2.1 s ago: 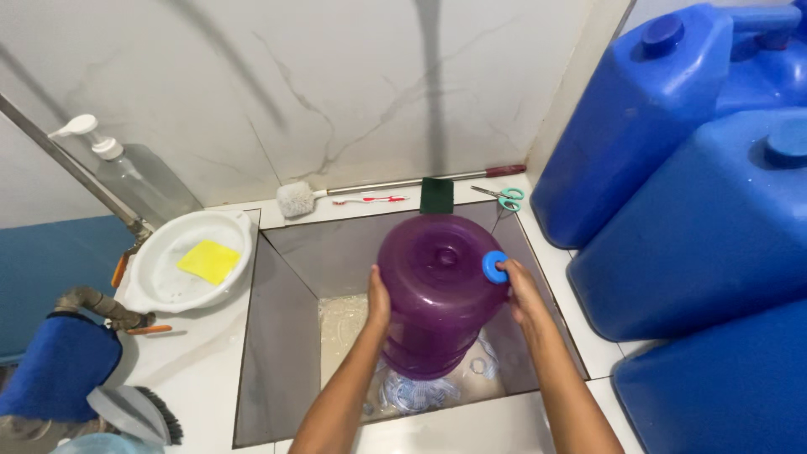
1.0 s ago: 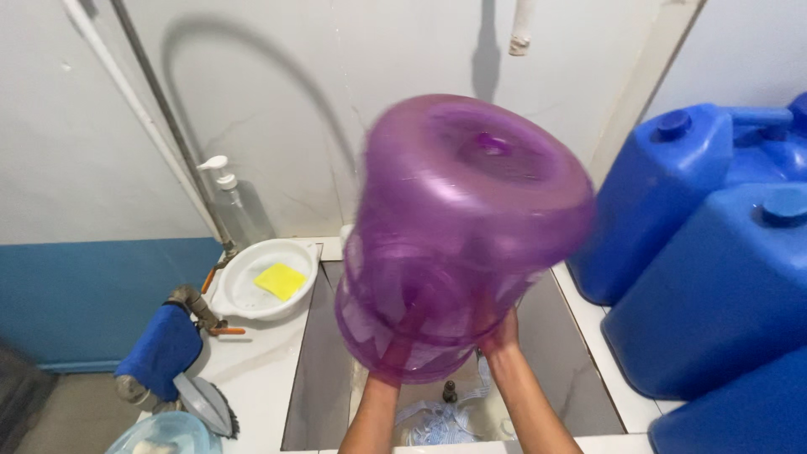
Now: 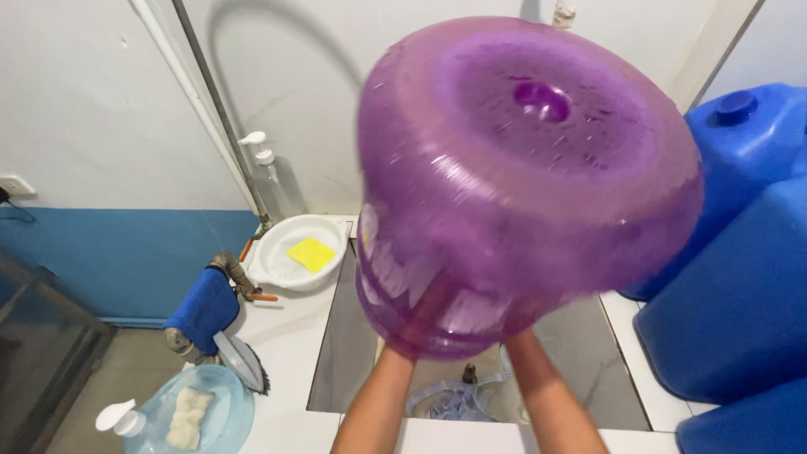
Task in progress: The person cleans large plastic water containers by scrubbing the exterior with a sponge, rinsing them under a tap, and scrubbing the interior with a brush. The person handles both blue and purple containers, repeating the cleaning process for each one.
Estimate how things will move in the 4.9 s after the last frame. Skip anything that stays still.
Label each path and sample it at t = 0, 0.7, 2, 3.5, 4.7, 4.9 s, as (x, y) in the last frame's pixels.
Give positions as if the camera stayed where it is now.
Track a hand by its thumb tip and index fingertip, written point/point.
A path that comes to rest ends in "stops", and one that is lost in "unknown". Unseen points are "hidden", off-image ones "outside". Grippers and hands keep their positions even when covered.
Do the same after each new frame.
purple water jug: (511, 195) (515, 223) (488, 334) (277, 390) outside outside
small blue bottle cap: hidden (533, 314) (500, 282) hidden outside (159, 451)
left hand: (412, 266)/(434, 261) (349, 246)/(363, 245) (493, 269)/(501, 269) outside outside outside
right hand: (492, 266)/(484, 259) (526, 290)/(523, 284) (503, 261)/(497, 259) (227, 353)/(246, 285) outside/(132, 446) outside/(156, 438)

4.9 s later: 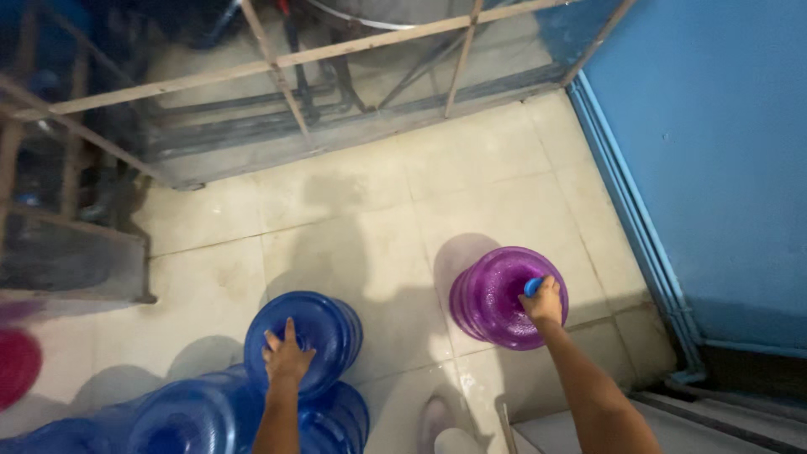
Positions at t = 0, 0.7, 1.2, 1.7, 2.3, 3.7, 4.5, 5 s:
purple water jug: (506, 299) (490, 305) (490, 305) (490, 305) (490, 305) (490, 305) hidden hidden
blue water jug: (304, 342) (368, 353) hidden outside outside outside outside outside
left hand: (312, 349)/(286, 318) (351, 348)/(331, 301) unknown
right hand: (517, 294)/(542, 276) (522, 308)/(516, 304) outside outside outside outside outside outside

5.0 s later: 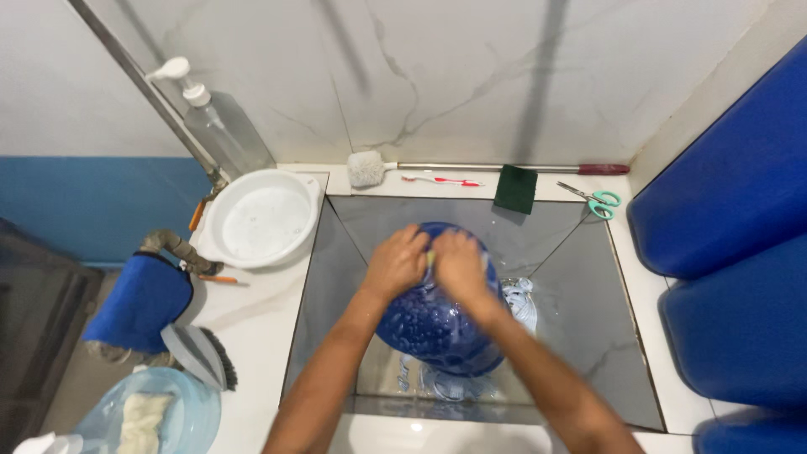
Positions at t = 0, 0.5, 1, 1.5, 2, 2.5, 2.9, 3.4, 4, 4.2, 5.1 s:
blue water jug: (441, 303) (414, 308) (418, 298) (423, 297) (433, 290) (443, 290) (432, 290) (451, 290) (456, 296) (467, 309) (466, 299)
yellow sponge with green backing: (430, 259) (465, 295) (466, 322) (456, 288) (466, 261) (462, 230) (469, 320) (449, 285) (468, 237) (463, 225) (499, 229)
orange tap valve lever: (197, 214) (197, 214) (197, 214) (197, 214) (197, 214) (197, 214) (197, 214) (197, 214) (197, 214) (197, 214) (197, 187)
left hand: (417, 245)/(412, 236) (338, 254)/(332, 260) (350, 243)/(343, 249) (360, 243)/(355, 252) (393, 244)/(373, 239) (401, 242)/(390, 230) (377, 228)/(370, 236) (453, 230)/(449, 231) (459, 254)/(425, 215) (477, 272)/(428, 210) (200, 178)/(188, 196)
right hand: (437, 267)/(437, 260) (449, 286)/(459, 273) (465, 303)/(461, 301) (465, 288)/(464, 279) (481, 271)/(475, 266) (478, 251)/(472, 247) (476, 302)/(473, 307) (449, 283)/(449, 269) (473, 258)/(469, 243) (468, 236)/(469, 213) (497, 247)/(508, 225)

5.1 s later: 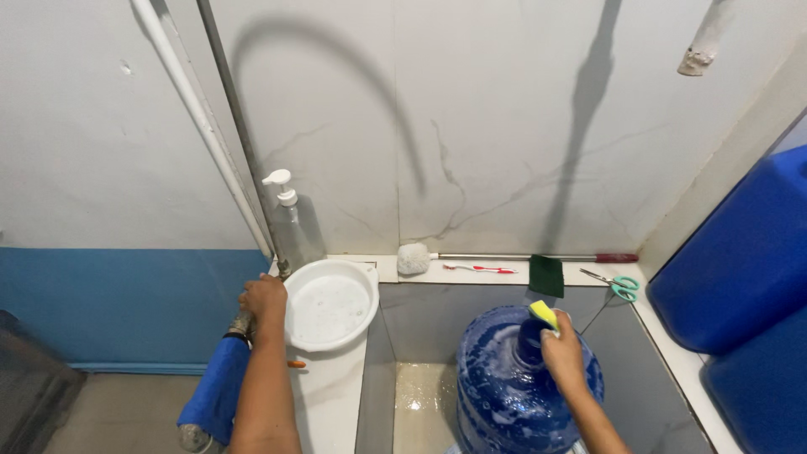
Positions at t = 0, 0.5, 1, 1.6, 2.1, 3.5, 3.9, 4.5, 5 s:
blue water jug: (523, 385) (502, 387) (500, 380) (499, 379) (497, 379) (490, 380) (476, 386) (492, 386) (493, 385)
yellow sponge with green backing: (545, 315) (491, 302) (472, 278) (473, 292) hidden (333, 316) stops
left hand: (264, 271)/(247, 288) (476, 308)/(470, 299) (461, 297)/(467, 291) (460, 299)/(465, 292) (460, 299)/(462, 291) (459, 300)/(462, 299) (411, 325)/(410, 318) (445, 325)/(452, 317) (451, 316)/(452, 305)
right hand: (548, 331)/(553, 311) (483, 295)/(494, 290) (472, 271)/(451, 277) (450, 283)/(464, 281) (453, 284)/(452, 271) (464, 276)/(459, 280) (473, 277)/(469, 291) (460, 269)/(460, 283) (465, 272)/(460, 283)

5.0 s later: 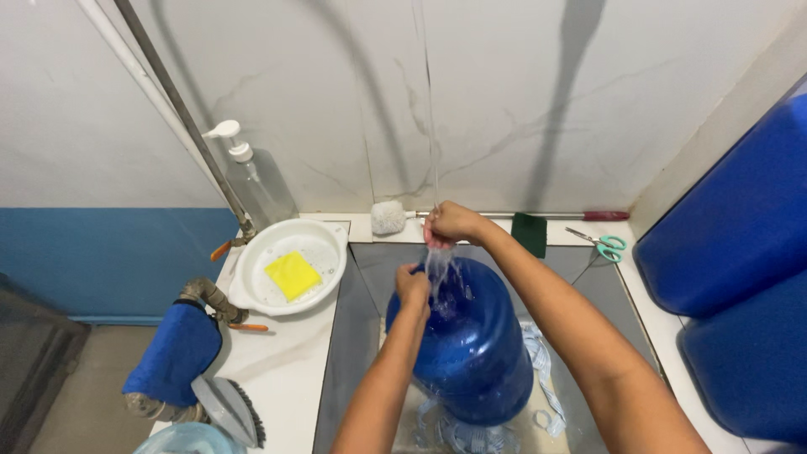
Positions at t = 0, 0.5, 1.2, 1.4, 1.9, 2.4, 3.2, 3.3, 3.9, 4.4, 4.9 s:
blue water jug: (463, 340) (465, 342) (469, 336) (469, 335) (457, 341) (459, 329) (460, 274) (442, 284) (494, 285) (537, 292) (525, 331)
left hand: (424, 272)/(426, 262) (435, 272)/(437, 266) (455, 281)/(427, 258) (457, 273)/(435, 252) (451, 273)/(422, 263) (442, 269)/(428, 255) (379, 329)/(411, 331) (382, 339)/(415, 339) (362, 315)/(390, 320) (381, 301)/(386, 307) (383, 298)/(392, 313)
right hand: (433, 229)/(427, 241) (429, 226)/(427, 239) (445, 282)/(448, 279) (443, 281)/(448, 282) (429, 235)/(426, 244) (425, 228)/(435, 236) (396, 89)/(434, 61) (394, 75)/(433, 52) (578, 85)/(593, 79) (769, 236)/(755, 236) (726, 241)/(718, 246)

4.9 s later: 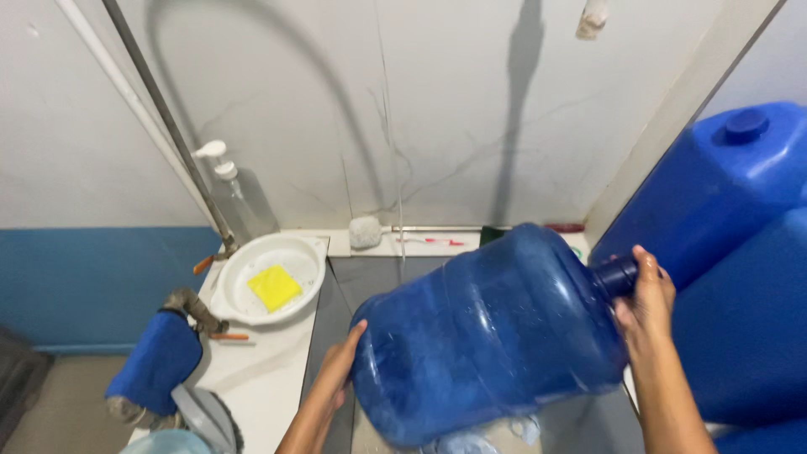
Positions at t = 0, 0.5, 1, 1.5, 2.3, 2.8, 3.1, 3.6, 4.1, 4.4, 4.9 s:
blue water jug: (492, 334) (493, 292) (459, 306) (397, 365) (436, 357) (462, 345) (477, 345) (482, 367) (488, 350) (485, 354) (461, 365)
dark green scouring pad: (492, 235) (492, 235) (492, 235) (492, 235) (488, 237) (511, 251) (441, 277) (456, 287) (511, 322) (473, 312) (507, 258)
left hand: (362, 309)/(372, 325) (362, 307)/(364, 322) (345, 296)/(362, 301) (318, 375)/(325, 375) (396, 353)/(378, 360) (434, 293)/(422, 281) (448, 297)/(434, 290) (462, 327)/(432, 308) (469, 310)/(448, 287) (464, 306)/(445, 285) (422, 335)/(400, 316)
right hand: (654, 245)/(650, 251) (683, 239)/(676, 242) (545, 294)/(532, 298) (449, 351)/(444, 362) (482, 267)/(494, 250) (519, 261)/(517, 259) (440, 293)/(451, 283) (470, 302)/(474, 291) (503, 343)/(514, 319) (472, 338)/(484, 315) (508, 274)/(507, 261)

